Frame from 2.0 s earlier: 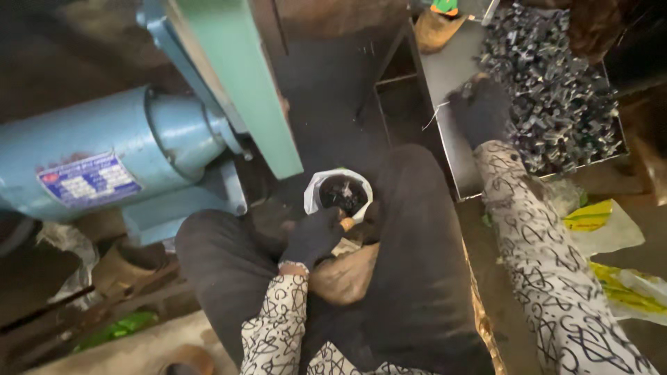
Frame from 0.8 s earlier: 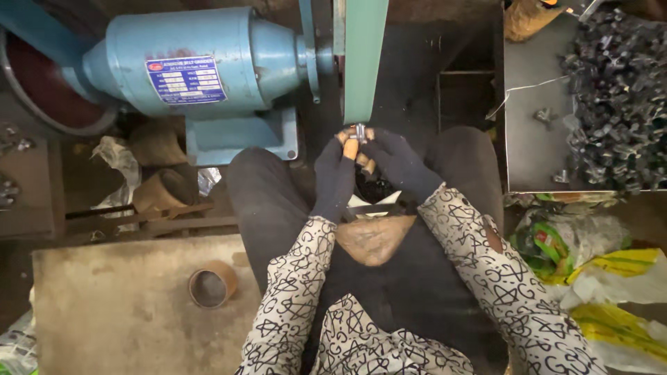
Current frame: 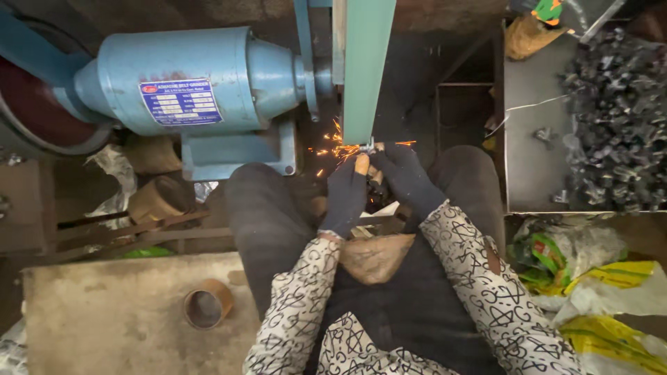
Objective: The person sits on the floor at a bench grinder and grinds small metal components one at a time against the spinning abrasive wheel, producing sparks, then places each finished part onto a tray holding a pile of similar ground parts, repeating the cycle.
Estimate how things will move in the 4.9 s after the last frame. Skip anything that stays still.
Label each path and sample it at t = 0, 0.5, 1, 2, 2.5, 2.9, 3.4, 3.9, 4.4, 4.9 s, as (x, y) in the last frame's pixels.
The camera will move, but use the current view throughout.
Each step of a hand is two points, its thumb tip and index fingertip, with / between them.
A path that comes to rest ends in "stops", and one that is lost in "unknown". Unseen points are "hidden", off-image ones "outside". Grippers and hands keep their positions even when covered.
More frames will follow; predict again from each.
small metal cross-shaped part: (369, 148) (364, 159) (364, 150) (364, 150) (381, 165) hidden hidden hidden hidden hidden
small metal cross-shaped part: (544, 135) (544, 135) (544, 135) (544, 135) (544, 135) (459, 157) (353, 183) (354, 151) (360, 154) (369, 147)
left hand: (364, 159)/(370, 163) (360, 166)/(367, 159) (356, 157)/(358, 159) (350, 159)/(349, 157) (372, 183)/(371, 179) (394, 191)/(389, 180) (348, 164)/(356, 160) (350, 161)/(355, 156) (352, 163)/(353, 163) (364, 168)/(359, 157)
right hand: (371, 154)/(362, 156) (376, 171)/(371, 166) (374, 152)/(374, 155) (368, 154)/(367, 159) (435, 151)/(437, 137) (495, 131)/(490, 126) (359, 193)/(356, 193) (361, 165)/(357, 164) (363, 168)/(357, 160) (373, 157)/(363, 155)

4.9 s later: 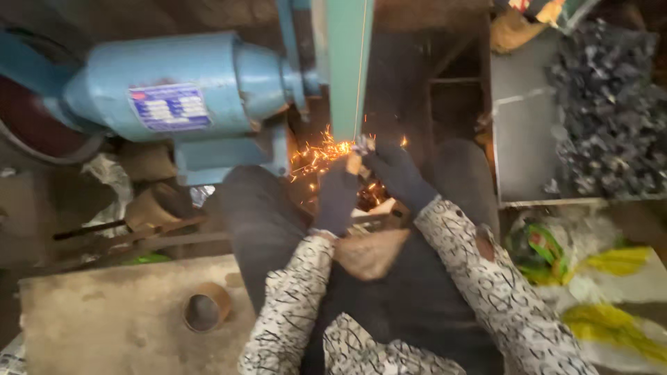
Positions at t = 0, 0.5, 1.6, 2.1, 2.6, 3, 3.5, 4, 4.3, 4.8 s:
small metal cross-shaped part: (363, 145) (354, 157) (357, 167) (354, 149) (373, 163) hidden hidden hidden hidden hidden
small metal cross-shaped part: hidden hidden hidden hidden hidden hidden hidden (351, 155) (348, 149) (362, 147)
left hand: (358, 166)/(352, 155) (348, 162)/(355, 157) (346, 170)/(346, 153) (341, 161)/(342, 157) (364, 178)/(359, 178) (383, 201)/(374, 187) (365, 165)/(377, 168) (341, 161)/(347, 153) (342, 156)/(346, 153) (353, 157)/(352, 156)
right hand: (366, 155)/(356, 153) (361, 161)/(358, 157) (364, 175)/(360, 174) (359, 157)/(359, 157) (416, 146)/(419, 140) (531, 103)/(541, 100) (387, 182)/(377, 166) (353, 170)/(345, 171) (350, 161)/(350, 160) (362, 155)/(354, 157)

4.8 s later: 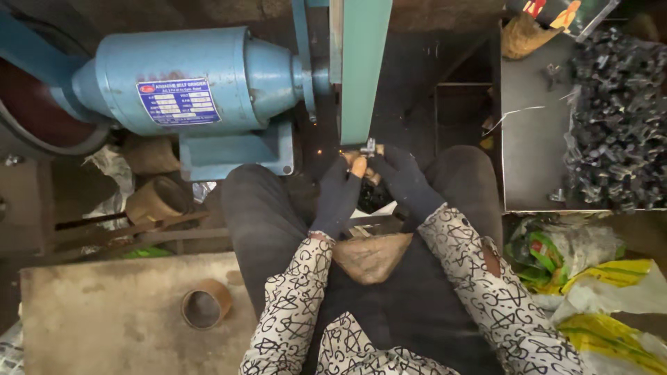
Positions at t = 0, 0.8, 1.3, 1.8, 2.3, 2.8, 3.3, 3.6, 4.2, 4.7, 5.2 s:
small metal cross-shaped part: (369, 149) (359, 156) (369, 149) (365, 170) (362, 150) (379, 167) hidden hidden hidden hidden hidden
small metal cross-shaped part: (552, 73) (552, 73) (552, 73) (552, 73) (552, 73) (552, 73) (479, 101) (436, 118) (356, 148) (358, 155) (366, 148)
left hand: (359, 159)/(358, 158) (351, 158)/(360, 154) (361, 157)/(362, 153) (357, 170)/(356, 156) (353, 159)/(349, 161) (373, 183)/(367, 175) (386, 184)/(387, 179) (352, 159)/(362, 154) (352, 160)/(356, 153) (352, 164)/(354, 156) (362, 163)/(363, 166)
right hand: (368, 157)/(360, 159) (368, 160)/(365, 159) (378, 152)/(375, 153) (372, 179)/(367, 177) (368, 157)/(365, 158) (438, 136)/(439, 127) (489, 96)/(488, 89) (385, 164)/(384, 161) (360, 163)/(358, 163) (361, 168)/(364, 165) (371, 159)/(365, 156)

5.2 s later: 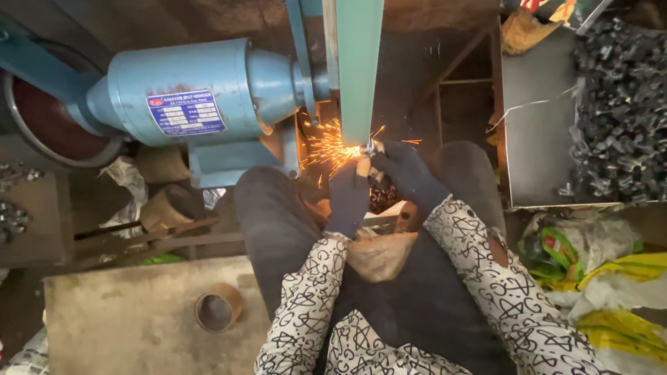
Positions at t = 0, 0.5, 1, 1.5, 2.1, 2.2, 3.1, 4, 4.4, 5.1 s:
small metal cross-shaped part: (369, 149) (364, 160) (373, 149) (371, 168) (365, 151) (374, 152) hidden hidden hidden hidden
small metal cross-shaped part: hidden hidden hidden hidden hidden hidden hidden hidden (354, 175) (360, 151)
left hand: (365, 163)/(366, 167) (357, 163)/(363, 156) (361, 159)/(365, 155) (359, 168)/(362, 158) (354, 163)/(352, 165) (357, 162)/(355, 162) (386, 206)/(376, 196) (384, 170)/(394, 172) (342, 165)/(339, 155) (354, 162)/(357, 156)
right hand: (374, 159)/(367, 157) (373, 169)/(367, 167) (381, 152)/(380, 155) (381, 178)/(375, 160) (372, 157)/(370, 159) (378, 154)/(372, 154) (572, 32)/(603, 18) (473, 103)/(476, 92) (359, 194)/(357, 184) (365, 165)/(365, 171)

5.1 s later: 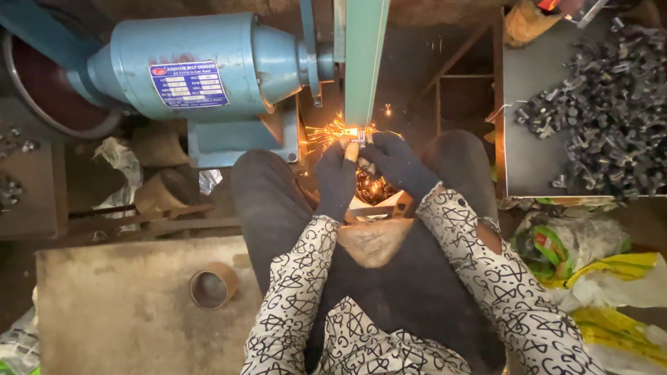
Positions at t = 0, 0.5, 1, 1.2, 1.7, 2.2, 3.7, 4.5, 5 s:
small metal cross-shaped part: (360, 135) (362, 141) (369, 135) (373, 138) (362, 132) (378, 138) hidden hidden hidden
small metal cross-shaped part: hidden hidden hidden hidden hidden hidden hidden (364, 163) (359, 136)
left hand: (353, 146)/(356, 140) (355, 146)/(359, 144) (363, 148)/(363, 144) (367, 147)/(367, 139) (351, 137)/(359, 141) (367, 147)/(368, 142) (381, 193)/(373, 192) (353, 153)/(361, 144) (355, 143)/(362, 140)
right hand: (363, 150)/(363, 156) (365, 153)/(364, 151) (373, 141)/(365, 139) (376, 147)/(372, 140) (370, 136)/(370, 136) (386, 144)/(383, 141) (494, 118)/(499, 110) (370, 168)/(368, 168) (363, 151)/(360, 156)

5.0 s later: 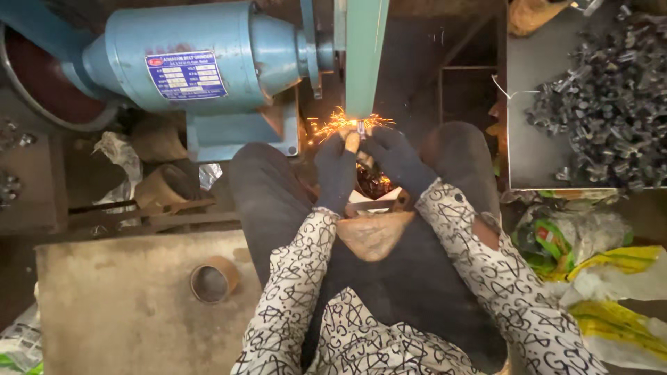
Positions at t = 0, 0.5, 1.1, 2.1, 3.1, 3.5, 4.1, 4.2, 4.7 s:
small metal cross-shaped part: (361, 128) (363, 133) (371, 126) (375, 128) (365, 127) (371, 127) hidden hidden hidden
left hand: (356, 136)/(363, 132) (358, 137)/(364, 130) (364, 143)/(365, 137) (363, 136)/(362, 134) (354, 133)/(351, 137) (359, 136)/(359, 139) (390, 175)/(389, 165) (383, 157)/(389, 149) (351, 144)/(361, 138)
right hand: (364, 143)/(362, 149) (367, 147)/(367, 147) (376, 140)/(369, 130) (382, 133)/(378, 137) (369, 133)/(367, 136) (383, 138)/(382, 133) (506, 83)/(513, 79) (448, 105)/(452, 102) (365, 161)/(356, 165)

